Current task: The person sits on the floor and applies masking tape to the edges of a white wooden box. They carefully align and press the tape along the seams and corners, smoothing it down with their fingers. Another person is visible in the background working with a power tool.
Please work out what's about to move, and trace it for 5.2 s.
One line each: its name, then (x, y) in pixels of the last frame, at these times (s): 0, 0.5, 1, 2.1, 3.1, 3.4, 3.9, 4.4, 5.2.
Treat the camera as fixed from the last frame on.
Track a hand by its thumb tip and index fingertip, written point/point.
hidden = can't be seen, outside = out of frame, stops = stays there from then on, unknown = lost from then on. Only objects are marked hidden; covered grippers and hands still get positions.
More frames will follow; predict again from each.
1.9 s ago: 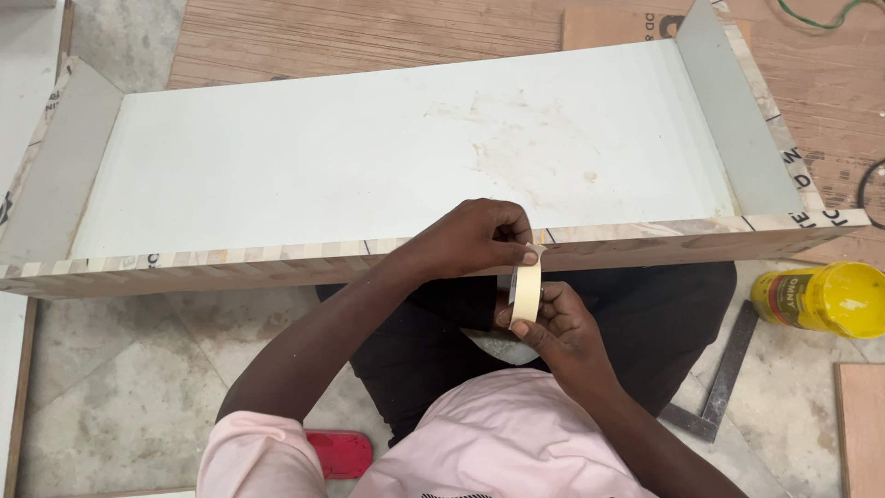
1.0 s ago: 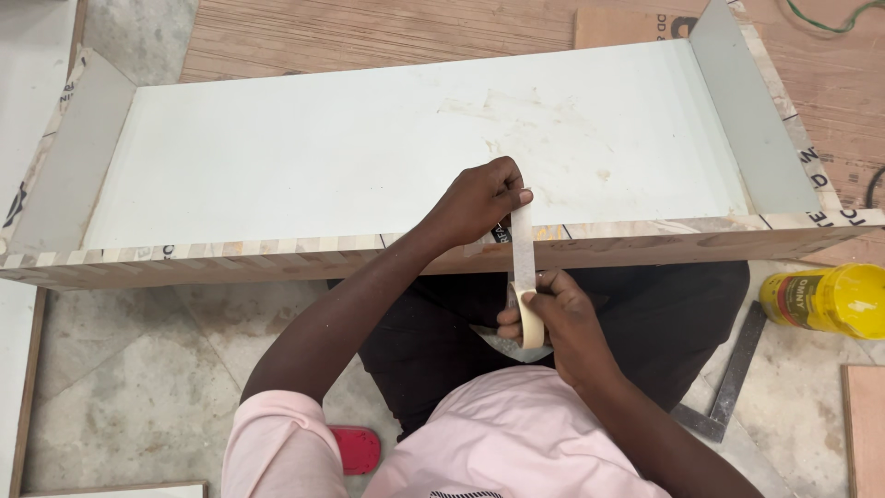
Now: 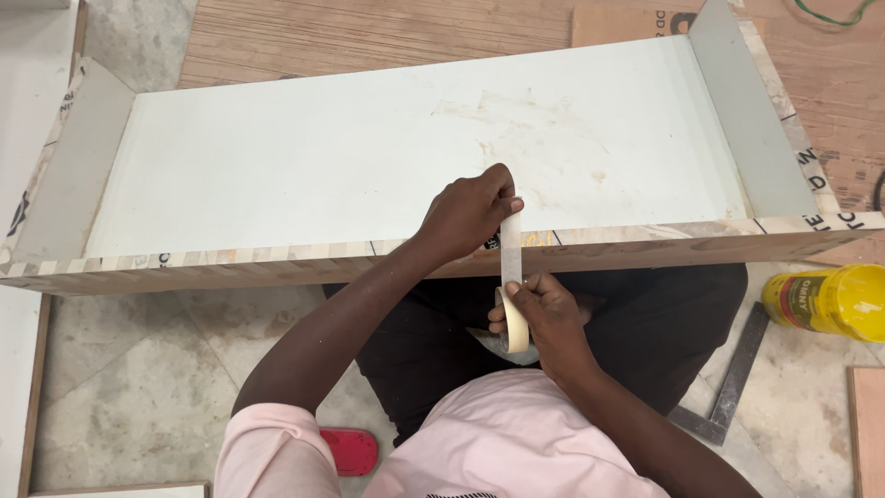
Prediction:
roll of cream masking tape: (512, 320) (514, 314) (507, 305) (491, 335) (549, 310) (551, 310) (549, 306) (539, 297) (533, 298)
left hand: (522, 202)/(503, 205) (520, 212)/(501, 216) (508, 238)/(494, 233) (509, 265)/(498, 240) (558, 213)/(535, 216) (558, 203)/(538, 207) (557, 200)/(536, 205) (546, 214)/(528, 220) (555, 258)/(538, 234)
right hand: (511, 283)/(508, 294) (513, 278)/(513, 289) (511, 271)/(508, 279) (490, 290)/(487, 299) (547, 305)/(565, 269) (558, 289)/(547, 270) (557, 284)/(545, 278) (549, 263)/(539, 276) (550, 258)/(538, 267)

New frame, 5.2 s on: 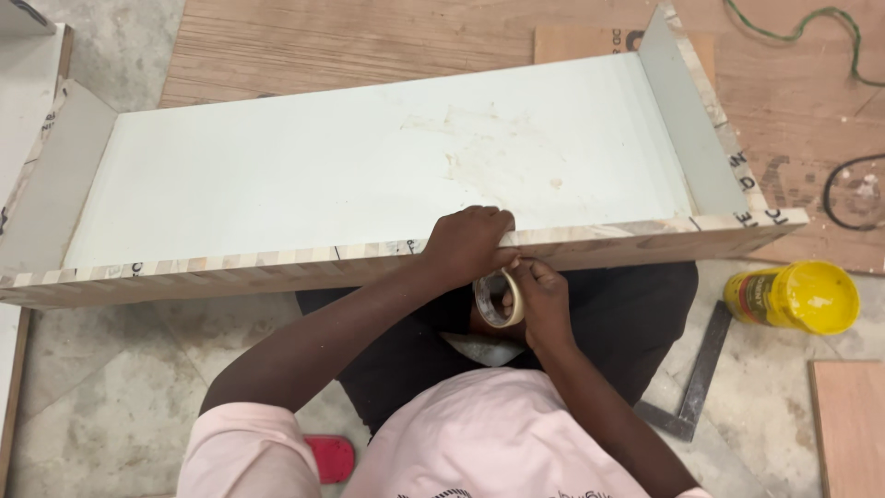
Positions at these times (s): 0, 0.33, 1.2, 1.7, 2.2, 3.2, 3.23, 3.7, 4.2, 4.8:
roll of cream masking tape: (499, 297) (497, 299) (541, 326) (580, 326) (604, 324) (659, 296) (662, 293) (656, 287) (640, 288) (651, 276)
left hand: (516, 258)/(501, 235) (512, 261)/(496, 241) (530, 260)/(530, 228) (576, 233)/(562, 231) (661, 229)/(647, 225) (552, 175)/(545, 173) (559, 171)/(548, 173) (624, 204)/(611, 204) (582, 209)/(572, 217) (609, 206)/(589, 213)
right hand: (514, 258)/(503, 268) (516, 263)/(506, 268) (550, 319)/(547, 295) (597, 320)/(598, 298) (626, 318)/(623, 298) (677, 292)/(678, 261) (678, 292)/(680, 259) (669, 282)/(673, 247) (653, 279)/(653, 250) (662, 269)/(661, 232)

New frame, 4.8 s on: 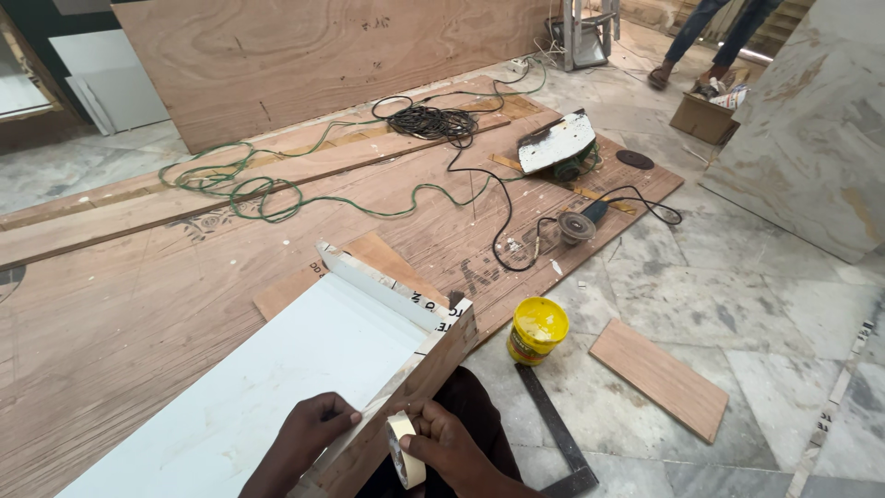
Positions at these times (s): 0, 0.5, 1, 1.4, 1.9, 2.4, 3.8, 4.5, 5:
roll of cream masking tape: (405, 450) (398, 455) (398, 455) (387, 455) (381, 447) (373, 439) (367, 424) outside outside
left hand: (356, 416)/(348, 431) (341, 420)/(334, 431) (341, 418)/(336, 430) (274, 409)/(252, 431) (281, 394)/(279, 381) (302, 393)/(294, 370) (352, 396)/(340, 396) (328, 403)/(317, 409) (327, 410)/(317, 417)
right hand: (404, 440)/(391, 412) (394, 442)/(385, 417) (396, 444)/(385, 418) (388, 450)/(380, 416) (387, 457)/(376, 413) (368, 446)/(366, 396) (358, 420)/(376, 369) (372, 482)/(371, 494) (369, 475)/(377, 493)

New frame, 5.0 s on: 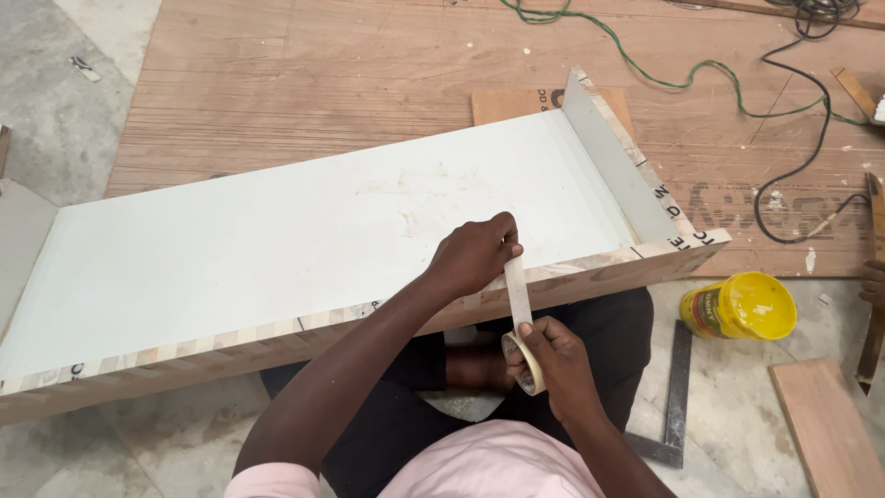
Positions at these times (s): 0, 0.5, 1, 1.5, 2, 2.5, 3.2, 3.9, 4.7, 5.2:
roll of cream masking tape: (523, 362) (523, 355) (522, 351) (521, 351) (518, 351) (510, 346) (510, 346) (493, 345) (535, 344) (631, 289)
left hand: (521, 247)/(506, 247) (514, 242)/(501, 248) (511, 236)/(500, 246) (509, 238)/(498, 248) (507, 244)/(496, 253) (513, 284)/(505, 294) (515, 299)/(493, 288) (509, 301)/(489, 277) (502, 307)/(489, 272) (472, 278)/(463, 278)
right hand: (526, 325)/(521, 341) (526, 320)/(522, 338) (524, 319)/(520, 336) (523, 318)/(517, 335) (520, 321)/(516, 338) (510, 311)/(504, 326) (512, 306)/(504, 317) (506, 304)/(501, 310) (532, 324)/(531, 323) (606, 290)/(628, 274)

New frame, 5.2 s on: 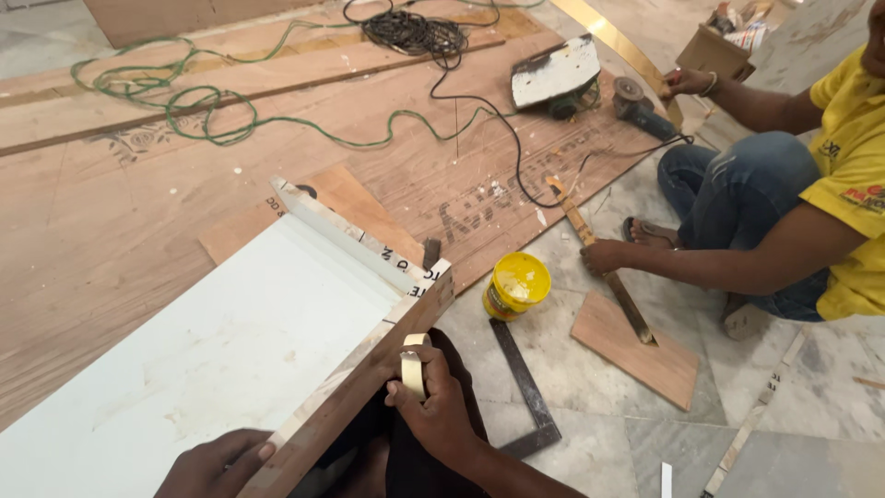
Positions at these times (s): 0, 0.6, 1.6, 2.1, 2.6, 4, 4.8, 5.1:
roll of cream masking tape: (413, 367) (444, 331) (474, 304) (466, 296) (466, 304) (477, 306) stops
left hand: (275, 441)/(271, 441) (273, 448)/(265, 435) (331, 426)/(338, 413) (381, 374)/(399, 355) (392, 375)/(409, 353) (445, 322)/(442, 326) (447, 305)/(449, 306) (449, 308)/(437, 308)
right hand: (393, 383)/(404, 354) (423, 340)/(438, 312) (455, 307)/(472, 285) (458, 302)/(468, 282) (462, 311)/(480, 296) (486, 306)/(490, 294) (474, 308)/(478, 292) (474, 312)/(479, 294)

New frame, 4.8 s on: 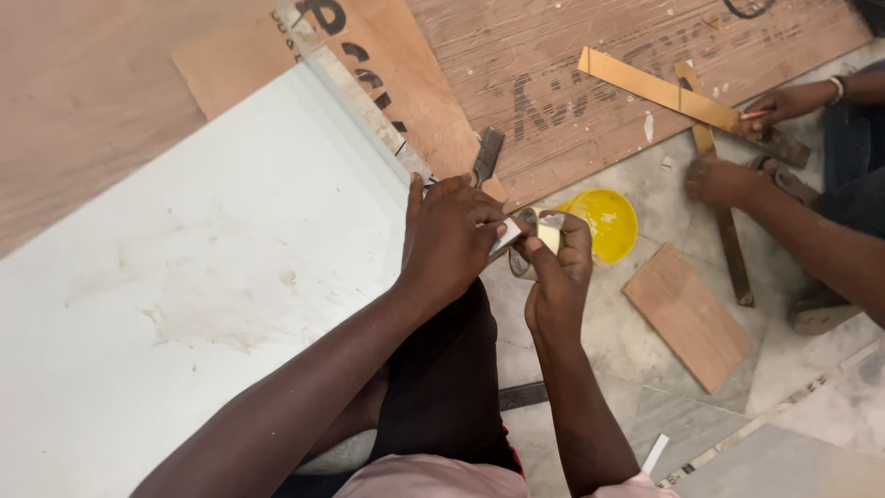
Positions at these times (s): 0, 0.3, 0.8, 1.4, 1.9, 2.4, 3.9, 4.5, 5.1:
roll of cream masking tape: (536, 242) (542, 243) (551, 246) (556, 245) (551, 244) (547, 212) (555, 218) (567, 225) (562, 268)
left hand: (500, 228)/(502, 226) (503, 237)/(485, 231) (486, 222)/(466, 229) (499, 234)/(489, 227) (527, 209)/(505, 206) (480, 257)/(455, 253) (471, 282)/(429, 279) (366, 350)/(348, 351) (482, 229)/(481, 217)
right hand: (534, 241)/(547, 219) (533, 245)/(548, 222) (537, 248)/(559, 224) (543, 248)/(559, 223) (540, 246)/(553, 223) (523, 219)/(545, 189) (528, 216)/(554, 192) (545, 219)/(571, 197) (570, 267)/(575, 220)

